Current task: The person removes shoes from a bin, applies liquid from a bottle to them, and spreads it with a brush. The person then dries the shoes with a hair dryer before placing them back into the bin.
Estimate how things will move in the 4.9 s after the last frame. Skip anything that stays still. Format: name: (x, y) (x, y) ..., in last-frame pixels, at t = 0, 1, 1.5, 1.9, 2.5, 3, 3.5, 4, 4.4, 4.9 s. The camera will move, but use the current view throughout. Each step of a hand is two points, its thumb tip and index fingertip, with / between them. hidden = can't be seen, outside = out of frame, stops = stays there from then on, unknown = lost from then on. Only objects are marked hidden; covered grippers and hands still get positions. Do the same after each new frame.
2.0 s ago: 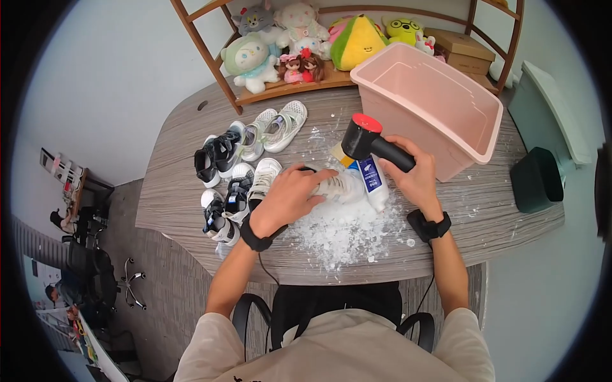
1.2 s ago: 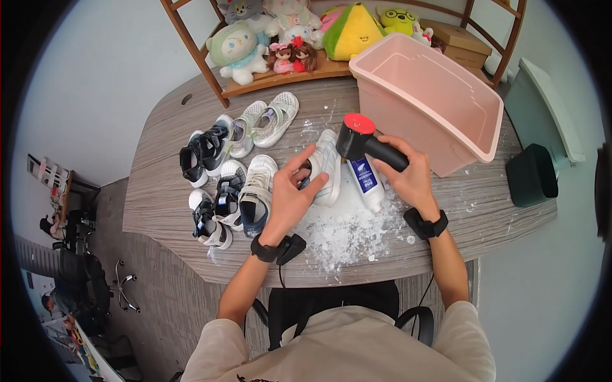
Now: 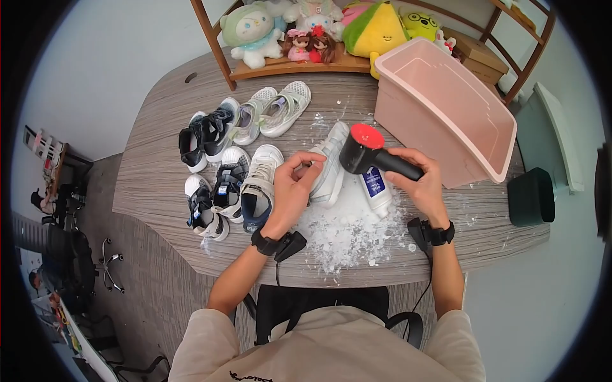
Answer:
black and red hair dryer: (371, 154) (381, 138) (376, 142) (363, 154) (391, 131) (384, 147) (384, 150) (389, 154) stops
white sneaker with blue lining: (329, 164) (338, 171) (337, 170) (325, 167) (327, 165) (319, 152) (313, 169) stops
left hand: (320, 165)/(324, 159) (331, 176)/(338, 169) (327, 173)/(336, 157) (324, 171)/(314, 141) (323, 172)/(316, 143) (339, 184)/(338, 156) (318, 202)/(317, 182) (283, 210)/(278, 192) (281, 209)/(280, 191) (284, 241)/(284, 223)
right hand: (387, 178)/(388, 154) (393, 164)/(399, 142) (386, 170)/(395, 151) (378, 182)/(387, 159) (398, 161)/(405, 138) (402, 170)/(403, 145) (405, 160)/(404, 152) (336, 263)/(322, 240) (348, 365)/(348, 369) (315, 223)/(313, 198)

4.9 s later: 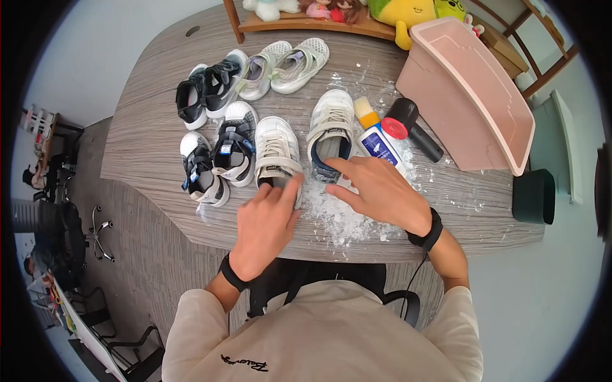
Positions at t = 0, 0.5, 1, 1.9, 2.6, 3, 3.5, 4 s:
white sneaker with blue lining: (331, 134) (306, 135) (278, 137) (338, 112) (467, 63) (450, 62) (448, 62) (445, 62)
white sneaker with blue lining: (277, 156) (294, 133) (334, 129) (379, 72) (499, 92) (481, 92) (475, 83) (464, 67)
left hand: (295, 210)/(297, 190) (315, 210)/(326, 193) (328, 188)/(347, 167) (274, 125)/(271, 102) (448, 90)/(438, 43) (442, 92)/(439, 44) (350, 116)/(330, 52) (173, 127)/(173, 113)
right hand: (333, 192)/(332, 163) (318, 200)/(304, 176) (362, 174)/(361, 150) (386, 134)/(385, 110) (472, 51)/(466, 67) (459, 55)/(444, 69) (439, 44)/(437, 32) (212, 217)/(210, 188)

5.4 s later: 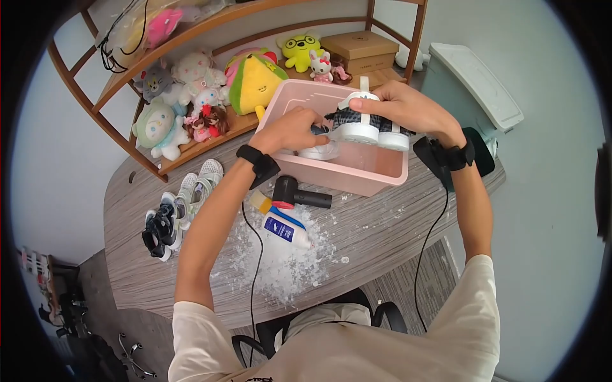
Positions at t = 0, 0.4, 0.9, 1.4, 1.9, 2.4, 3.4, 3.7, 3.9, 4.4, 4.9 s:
white sneaker with blue lining: (319, 143) (311, 148) (317, 153) (317, 155) hidden hidden (272, 167) (286, 155) (295, 148) (313, 134) (327, 123)
pair of black and white shell-toe shoes: (368, 124) (362, 139) (362, 158) stops
pair of white and green sandals: (199, 189) (199, 189) (199, 189) (199, 189) (199, 189) (199, 189) (306, 93) (374, 88) stops
left hand: (325, 144)/(324, 129) (319, 140)/(321, 134) (333, 143)/(323, 144) (334, 147)/(329, 144) (193, 190)/(197, 177) (159, 244)/(156, 236) (210, 174)/(212, 165) (323, 157)/(324, 146) (319, 165)/(319, 156) (319, 164)/(318, 156) (332, 104)/(326, 107)
right hand: (352, 105)/(372, 125) (342, 128)/(369, 139) (344, 143)/(362, 155) (361, 149)/(367, 142) (238, 231)/(237, 207) (192, 234)/(193, 219) (317, 57)/(298, 69) (393, 53)/(377, 63) (398, 59)/(382, 72) (403, 62)/(385, 77) (403, 64)/(384, 74)

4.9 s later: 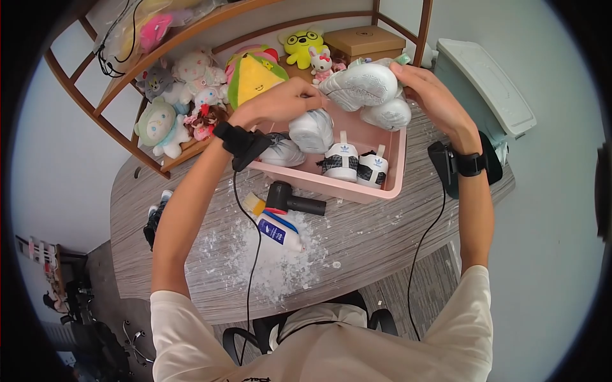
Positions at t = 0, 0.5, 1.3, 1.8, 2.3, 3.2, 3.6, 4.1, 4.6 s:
white sneaker with blue lining: (312, 129) (293, 120) (302, 152) (302, 152) (304, 156) (255, 172) stops
pair of white and green sandals: (367, 94) (367, 95) (353, 114) (352, 133) (351, 134) (281, 158) stops
pair of black and grey sneakers: (156, 217) (156, 217) (156, 217) (156, 217) (156, 217) (161, 220) (163, 221) (208, 231) (212, 248)
left hand: (321, 107)/(317, 110) (319, 89)/(305, 98) (329, 134)/(309, 128) (299, 168)/(318, 140) (312, 156)/(319, 143) (170, 199)/(166, 185) (175, 243)/(166, 232) (196, 263)/(188, 250) (189, 205)/(189, 191)
right hand: (394, 63)/(376, 74) (392, 66)/(377, 72) (355, 87)/(353, 102) (340, 117)/(352, 121) (336, 114)/(351, 124) (320, 127)/(325, 108) (212, 243)/(211, 228) (207, 267)/(200, 246) (224, 292)/(217, 276)

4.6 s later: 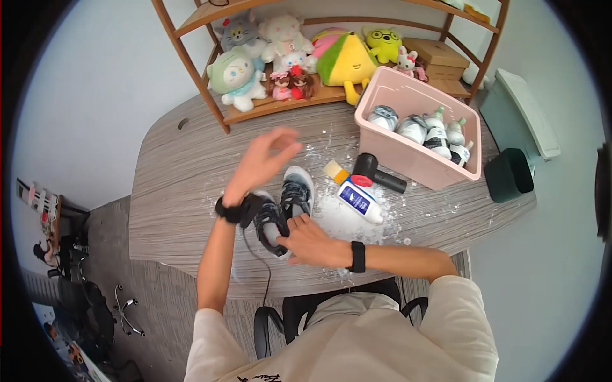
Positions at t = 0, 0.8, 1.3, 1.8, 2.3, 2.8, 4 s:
pair of black and grey sneakers: (283, 210) (338, 236) (350, 213) (336, 202) (294, 61) (292, 82) (293, 89)
pink plastic bin: (418, 128) (390, 119) (346, 115) (344, 115) (343, 116) (336, 114) (336, 114)
left hand: (298, 149)/(295, 136) (336, 108)/(328, 118) (285, 118)/(281, 129) (282, 122)/(272, 134) (284, 120)/(276, 134) (273, 123)/(262, 137) (275, 124)/(264, 136)
right hand: (291, 260)/(286, 241) (350, 280)/(345, 253) (360, 254)/(359, 221) (341, 231)/(347, 208) (325, 26)/(320, 39) (291, 56)/(298, 72) (293, 96)/(278, 73)

